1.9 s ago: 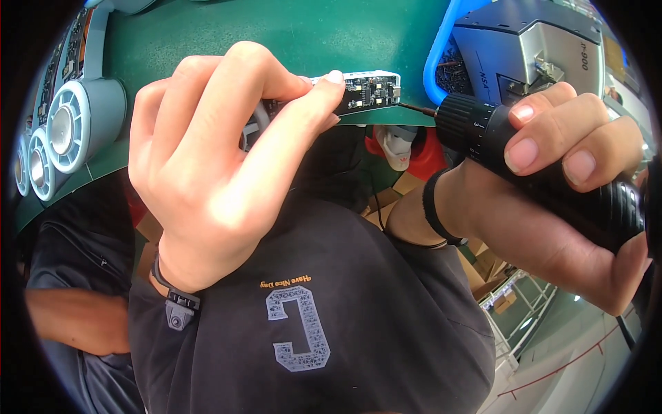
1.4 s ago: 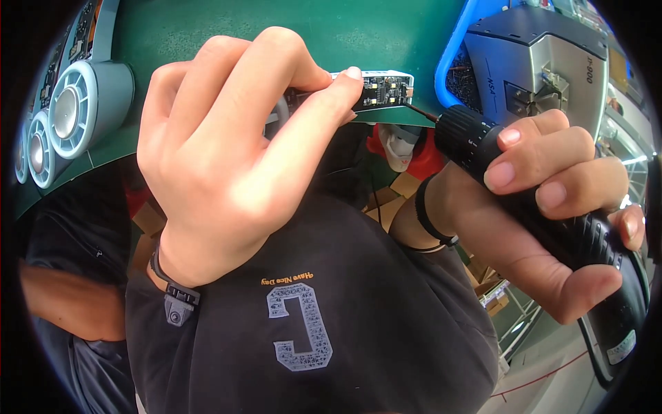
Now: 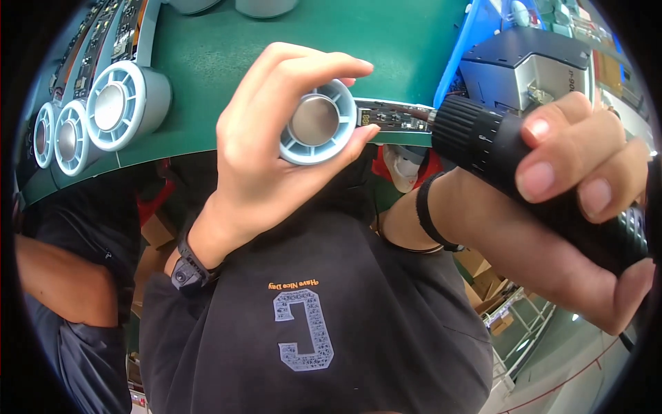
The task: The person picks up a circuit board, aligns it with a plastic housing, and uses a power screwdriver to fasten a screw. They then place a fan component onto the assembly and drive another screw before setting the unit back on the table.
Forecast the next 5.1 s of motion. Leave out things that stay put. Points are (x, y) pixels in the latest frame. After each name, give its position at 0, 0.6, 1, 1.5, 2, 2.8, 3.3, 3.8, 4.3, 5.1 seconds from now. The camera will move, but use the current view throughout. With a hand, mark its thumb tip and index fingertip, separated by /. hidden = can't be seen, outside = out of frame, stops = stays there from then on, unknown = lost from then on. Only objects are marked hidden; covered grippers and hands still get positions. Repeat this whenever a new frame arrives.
black power screwdriver: (538, 171) (511, 173) (550, 213) (602, 187) (541, 240) (487, 225) (546, 261) (529, 276) (545, 252) (569, 236)
light blue handheld fan with circuit board: (352, 118) (354, 122) (328, 115) (325, 111) (342, 117) (359, 118) (350, 104) (366, 5) (334, 19) (334, 19)
light blue handheld fan with circuit board: (267, 6) (267, 6) (267, 6) (267, 6) (267, 6) (267, 6) (267, 6) (267, 6) (220, 61) (316, 128)
left hand: (358, 124)/(360, 61) (349, 127)/(360, 70) (347, 122)/(355, 67) (346, 122)/(342, 66) (353, 133)/(357, 64) (336, 122)/(359, 73) (336, 115)/(359, 69) (391, 20)/outside (268, 125)/(253, 61) (300, 166)/(336, 162)
right hand: (635, 164)/(571, 103) (638, 181)/(549, 83) (609, 357)/(604, 247) (634, 216)/(622, 173) (601, 320)/(608, 247) (569, 376)/(609, 265) (590, 334)/(631, 261) (547, 296)/(585, 237) (572, 284)/(588, 238) (589, 287)/(609, 239)

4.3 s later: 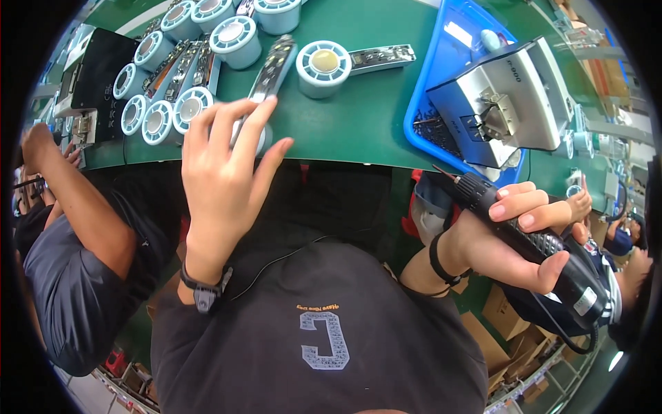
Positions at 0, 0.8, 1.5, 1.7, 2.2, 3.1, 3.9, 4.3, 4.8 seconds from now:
black power screwdriver: (528, 238) (554, 218) (551, 125) (541, 189) (492, 158) (477, 132) (558, 135) (506, 192) (466, 171)
light blue handheld fan with circuit board: (259, 103) (317, 151) (329, 144) (339, 150) (342, 149) (346, 150) (329, 149) (345, 150) (343, 152)
left hand: (284, 144)/(274, 101) (301, 171)/(316, 157) (327, 152)/(339, 132) (330, 159)/(340, 139) (330, 156)/(332, 143) (333, 156)/(338, 141) (329, 156)/(332, 142) stops
right hand: (570, 266)/(576, 211) (593, 264)/(602, 202) (622, 176)/(586, 125) (614, 201)/(582, 148) (576, 185)/(532, 122) (565, 221)/(538, 150) (609, 189)/(579, 152) (589, 228)/(558, 158) (542, 199)/(515, 127)

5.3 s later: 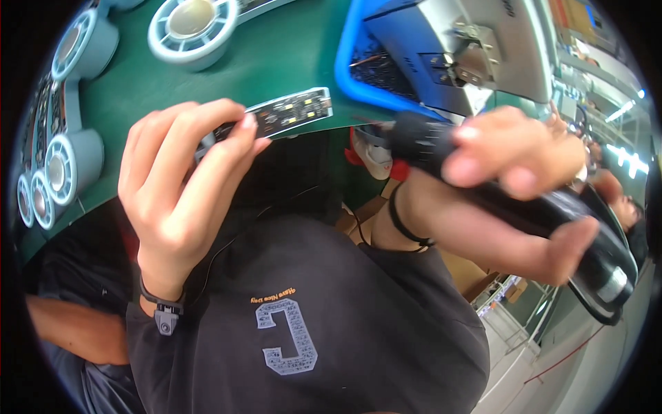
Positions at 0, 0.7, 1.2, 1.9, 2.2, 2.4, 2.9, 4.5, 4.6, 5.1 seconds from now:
black power screwdriver: (512, 197) (522, 179) (351, 149) (497, 185) (579, 128) (569, 92) (578, 116) (572, 143) (573, 142) (548, 153)
light blue handheld fan with circuit board: (248, 126) (244, 129) (240, 134) (244, 129) (244, 127) (240, 126) hidden (222, 148) (222, 148) (234, 136)
left hand: (247, 142)/(244, 124) (256, 130)/(204, 74) (253, 135)/(217, 88) (260, 132)/(225, 90) (253, 129)/(217, 90) (244, 127)/(209, 88) unknown
right hand: (600, 255)/(596, 182) (605, 262)/(612, 204) (557, 256)/(506, 71) (603, 246)/(609, 166) (632, 209)/(622, 177) (632, 205)/(617, 172) (639, 195)/(614, 160) (617, 230)/(631, 205) (618, 230)/(632, 204) (625, 239)/(643, 211)

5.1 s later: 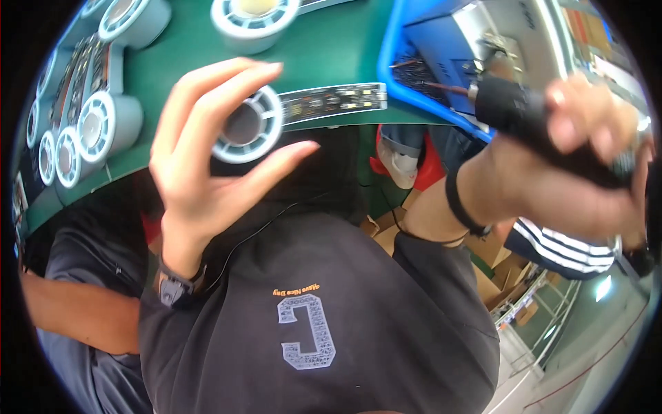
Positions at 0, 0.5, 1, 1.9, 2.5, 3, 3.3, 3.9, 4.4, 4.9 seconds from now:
black power screwdriver: (559, 135) (446, 149) (416, 139) (488, 208) (432, 110) (493, 126) (493, 151) (480, 158) (424, 148) (478, 78)
light blue handheld fan with circuit board: (281, 12) (281, 12) (281, 12) (281, 12) (281, 12) (281, 12) outside outside hidden hidden
light blue handheld fan with circuit board: (284, 112) (282, 113) (279, 114) (279, 122) (287, 81) (310, 34) (283, 74) (304, 47) hidden hidden
left hand: (284, 128)/(272, 67) (293, 122)/(279, 66) (290, 123)/(281, 72) (305, 120)/(290, 85) (284, 81)/(275, 60) (298, 65)/(301, 40) (284, 91)/(301, 40) (269, 62)/(288, 19) unknown
right hand: (634, 203)/(645, 171) (588, 189)/(599, 115) (553, 176)/(556, 100) (432, 163)/(489, 95) (521, 158)/(545, 128) (478, 115)/(506, 75) (440, 150)/(490, 77) (430, 137)/(473, 89) (358, 114)/(426, 81) (442, 50)/(463, 19)

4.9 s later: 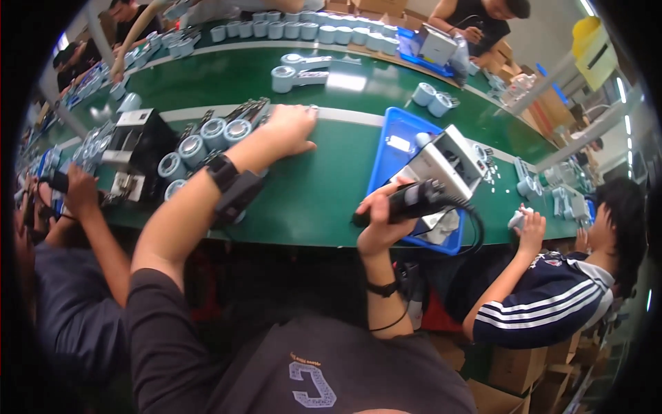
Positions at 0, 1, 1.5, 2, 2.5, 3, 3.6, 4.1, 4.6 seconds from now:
black power screwdriver: (405, 203) (477, 192) (446, 190) (392, 213) (377, 209) (445, 230) (444, 196) (388, 217) (390, 222)
light blue handheld fan with circuit board: (302, 114) (303, 222) (302, 222) (299, 223) (297, 223) (302, 228) (313, 222) hidden hidden
left hand: (302, 138)/(310, 115) (303, 236)/(319, 221) (303, 237)/(316, 221) (306, 236)/(317, 220) (303, 235)/(316, 220) (300, 235)/(312, 221) (311, 233)/(323, 216) unknown
right hand: (378, 194)/(396, 174) (487, 176)/(498, 156) (476, 168)/(458, 160) (417, 202)/(412, 169) (390, 185)/(391, 160) (464, 207)/(473, 193) (486, 205)/(474, 191) (408, 202)/(404, 181) (411, 205)/(407, 181)

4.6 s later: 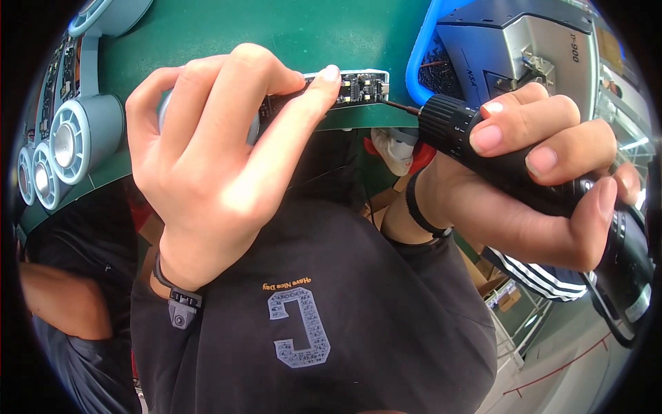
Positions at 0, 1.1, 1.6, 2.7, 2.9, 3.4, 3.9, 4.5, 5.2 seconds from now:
black power screwdriver: (538, 181) (607, 141) (413, 177) (595, 226) (603, 167) (527, 249) (426, 262) (543, 222) (593, 247)
light blue handheld fan with circuit board: hidden (243, 105) (273, 97) (251, 101) (246, 98) (292, 93) (304, 94) (316, 97) outside
light blue handheld fan with circuit board: (109, 12) (109, 12) (109, 12) (109, 12) (109, 12) (109, 12) (109, 12) (109, 12) outside
right hand: (611, 237)/(631, 175) (646, 194)/(624, 161) (602, 359)/(509, 209) (613, 294)/(613, 258) (632, 232)/(617, 203) (639, 250)/(626, 195) (540, 360)/(558, 309) (564, 201)/(608, 142) (611, 262)/(617, 238)

